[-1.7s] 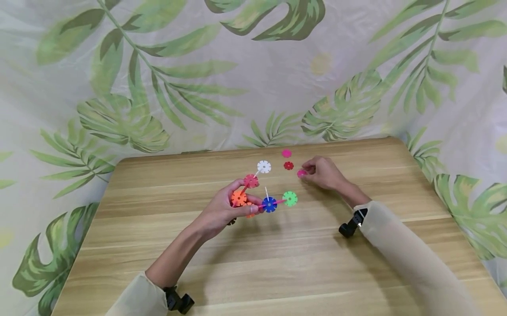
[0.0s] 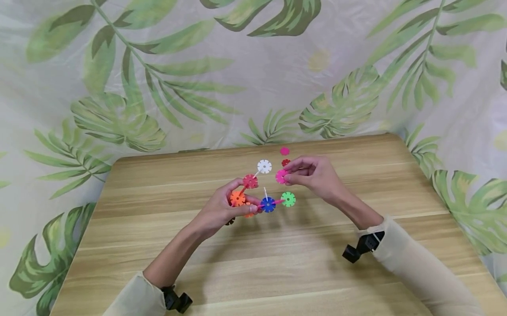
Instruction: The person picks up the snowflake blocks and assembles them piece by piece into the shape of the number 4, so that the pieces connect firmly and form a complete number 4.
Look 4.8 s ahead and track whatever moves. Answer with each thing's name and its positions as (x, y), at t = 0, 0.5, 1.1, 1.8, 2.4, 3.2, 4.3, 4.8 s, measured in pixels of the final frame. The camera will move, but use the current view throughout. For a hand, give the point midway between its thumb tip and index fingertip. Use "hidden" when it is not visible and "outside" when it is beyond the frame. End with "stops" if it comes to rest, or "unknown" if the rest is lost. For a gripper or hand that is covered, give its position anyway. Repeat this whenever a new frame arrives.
pink snowflake block: (282, 177) (270, 181) (269, 184) (270, 185) (268, 183) (270, 184) stops
right hand: (275, 174) (265, 178) (262, 180) (263, 181) (260, 196) stops

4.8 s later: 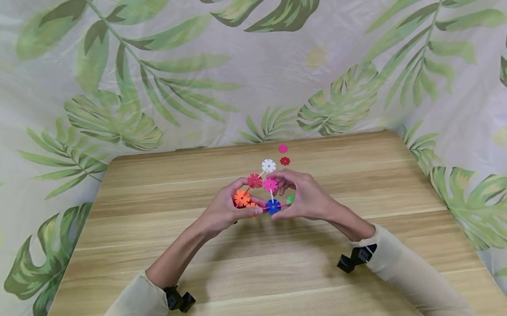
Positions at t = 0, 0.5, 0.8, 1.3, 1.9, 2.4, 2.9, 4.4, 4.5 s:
multicolored snowflake block assembly: (262, 197) (263, 196) (262, 195) (260, 194) (257, 191) (254, 190) stops
pink snowflake block: (270, 185) (272, 184) (270, 182) (267, 181) (261, 176) (257, 176) stops
left hand: (252, 197) (253, 196) (252, 195) (250, 196) (246, 194) (244, 194) stops
right hand: (260, 197) (261, 197) (262, 195) (271, 180) (284, 160) (281, 160) (276, 160) (278, 167) (278, 167)

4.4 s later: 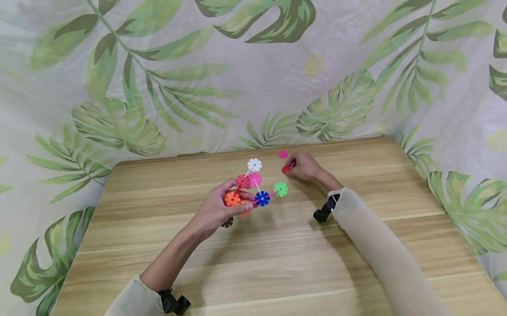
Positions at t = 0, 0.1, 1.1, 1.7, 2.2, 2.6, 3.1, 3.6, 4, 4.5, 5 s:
multicolored snowflake block assembly: (252, 193) (252, 193) (249, 186) (247, 183) (250, 182) stops
pink snowflake block: (254, 179) (254, 179) (249, 172) (246, 168) (249, 167) stops
dark red snowflake block: (286, 169) (286, 169) (288, 174) (283, 187) (273, 189) stops
left hand: (243, 195) (243, 196) (240, 188) (240, 184) (243, 182) (245, 182) (247, 183) (250, 185) stops
right hand: (278, 171) (278, 171) (280, 176) (276, 192) (266, 195) (264, 193) stops

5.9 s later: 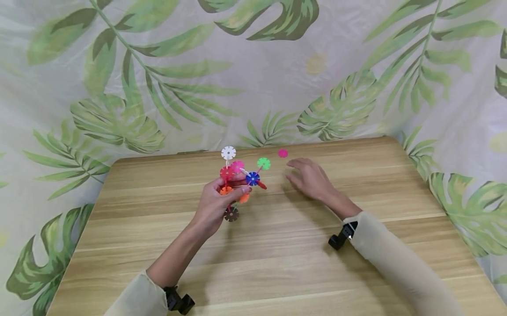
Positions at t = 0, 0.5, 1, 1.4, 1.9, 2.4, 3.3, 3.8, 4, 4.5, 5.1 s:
pink snowflake block: (283, 154) (283, 154) (283, 154) (282, 153) (284, 152) (284, 158) (286, 172) (281, 186) (278, 190) (274, 194) (273, 194)
right hand: (277, 169) (281, 157) (277, 154) (273, 152) (273, 154) (275, 158) (278, 169) (273, 183) (271, 187) (266, 190) (265, 192)

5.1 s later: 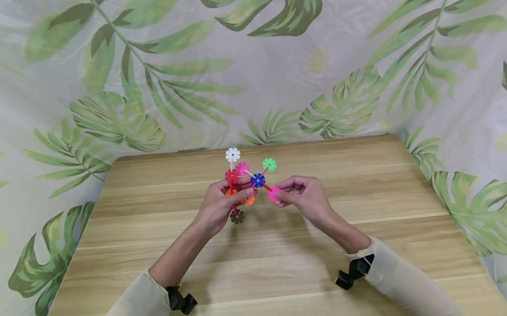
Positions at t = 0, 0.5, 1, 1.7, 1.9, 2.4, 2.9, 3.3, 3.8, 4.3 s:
multicolored snowflake block assembly: (246, 182) (246, 182) (246, 183) (255, 194) (257, 199) (262, 205) (266, 208) (269, 209) (270, 213) (271, 213)
pink snowflake block: (242, 169) (243, 168) (245, 169) (255, 180) (257, 184) (263, 191) (268, 194) (272, 197) (273, 202) (277, 203)
dark red snowflake block: (267, 187) (268, 186) (269, 188) (274, 205) (274, 208) (276, 215) (281, 217) (284, 220) (285, 225) (286, 227)
pink snowflake block: (275, 194) (274, 193) (275, 194) (278, 211) (278, 214) (280, 221) (285, 223) (287, 227) (288, 233) (287, 235)
left hand: (243, 184) (243, 184) (244, 186) (251, 199) (252, 199) (246, 193) (249, 198) (253, 198) (255, 198) (257, 197)
right hand: (266, 190) (266, 189) (268, 187) (269, 183) (270, 189) (275, 196) (279, 196) (277, 198) (268, 208) (271, 211)

